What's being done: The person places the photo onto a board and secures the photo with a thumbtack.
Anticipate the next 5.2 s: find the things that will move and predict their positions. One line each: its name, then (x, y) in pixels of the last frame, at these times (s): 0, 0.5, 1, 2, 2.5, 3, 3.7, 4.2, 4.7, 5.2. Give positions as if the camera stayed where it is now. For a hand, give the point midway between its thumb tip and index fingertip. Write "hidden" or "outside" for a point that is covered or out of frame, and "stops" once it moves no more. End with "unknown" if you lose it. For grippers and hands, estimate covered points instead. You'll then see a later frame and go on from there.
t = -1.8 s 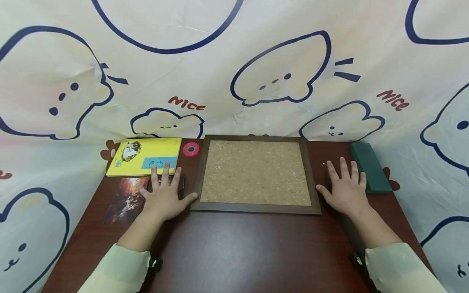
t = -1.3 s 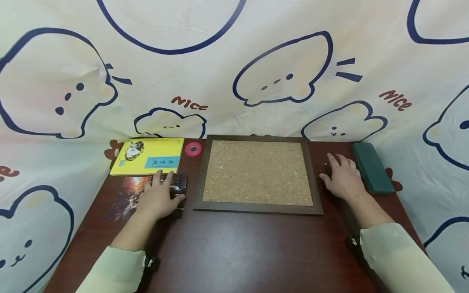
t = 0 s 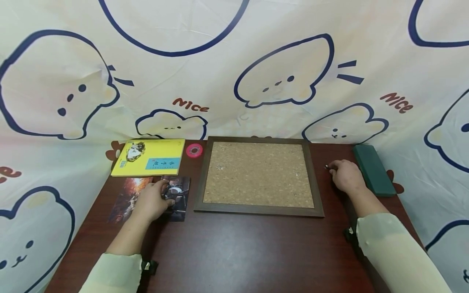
motorcycle photo: (174, 198) (174, 199) (174, 195) (185, 182) (195, 179) (206, 175) (216, 173) (224, 171) (228, 169) (232, 168)
small metal thumbtack: (331, 169) (331, 170) (331, 169) (319, 166) (312, 163) (302, 161) (290, 161) (280, 161) (271, 160) (263, 159)
left hand: (166, 190) (164, 190) (161, 185) (173, 172) (182, 168) (193, 165) (204, 163) (212, 161) (217, 160) (221, 160)
right hand: (326, 169) (328, 169) (327, 168) (315, 164) (308, 162) (298, 161) (285, 160) (276, 161) (267, 160) (258, 158)

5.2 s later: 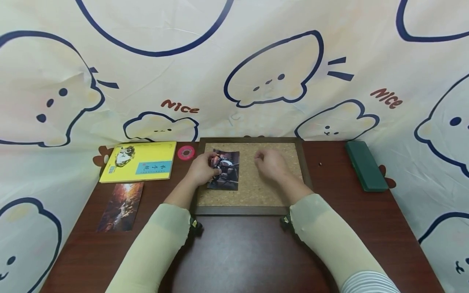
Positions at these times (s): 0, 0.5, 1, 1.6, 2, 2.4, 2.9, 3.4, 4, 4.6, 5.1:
small metal thumbtack: (256, 159) (247, 156) (238, 155) (234, 155) (232, 155) (229, 155) stops
right hand: (251, 159) (241, 157) (233, 156) (229, 155) (228, 155) (224, 154) (223, 154) (222, 153) (221, 151) (221, 152) (223, 156)

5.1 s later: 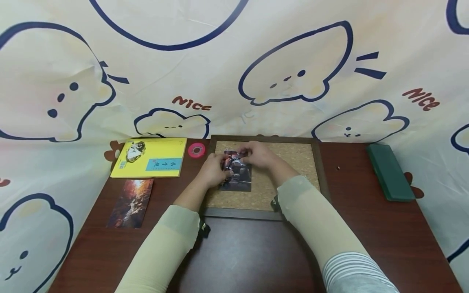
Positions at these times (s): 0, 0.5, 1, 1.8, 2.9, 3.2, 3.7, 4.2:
left hand: (226, 164) (225, 164) (225, 166) (226, 170) (202, 175) (193, 176) (176, 178) (157, 182)
right hand: (234, 156) (234, 157) (234, 158) (246, 161) (288, 172) (298, 174) (313, 175) (326, 170)

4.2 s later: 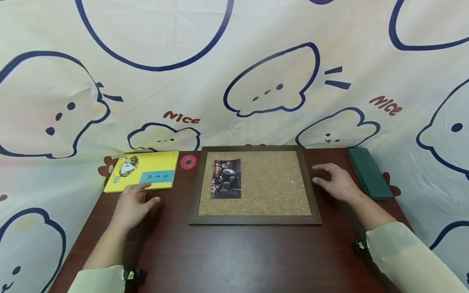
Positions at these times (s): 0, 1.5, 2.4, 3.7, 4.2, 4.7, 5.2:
autumn forest photo: hidden (127, 215) (129, 215) (144, 202) (158, 193) (172, 185) (186, 180)
small metal thumbtack: hidden (320, 170) (320, 171) (316, 170) (312, 170) (307, 171) (303, 170)
left hand: (150, 191) (117, 214) (116, 213) (131, 195) (143, 188) (158, 180) (173, 176)
right hand: (309, 173) (317, 171) (317, 172) (312, 169) (308, 169) (304, 170) (299, 169)

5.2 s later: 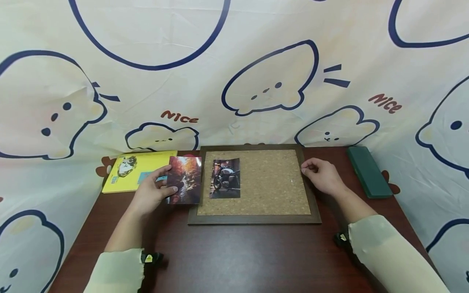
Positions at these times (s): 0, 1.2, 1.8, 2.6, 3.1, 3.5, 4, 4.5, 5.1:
autumn forest photo: (184, 180) (220, 176) (232, 178) (249, 178) (255, 178) (259, 178) stops
small metal thumbtack: (302, 169) (293, 164) (287, 163) (277, 161) (272, 161) (269, 161) (265, 160) (262, 160) (259, 159)
left hand: (171, 176) (207, 173) (220, 173) (238, 173) (244, 172) (247, 174) (249, 176) stops
right hand: (299, 168) (289, 164) (283, 163) (272, 161) (266, 161) (263, 161) (259, 161) stops

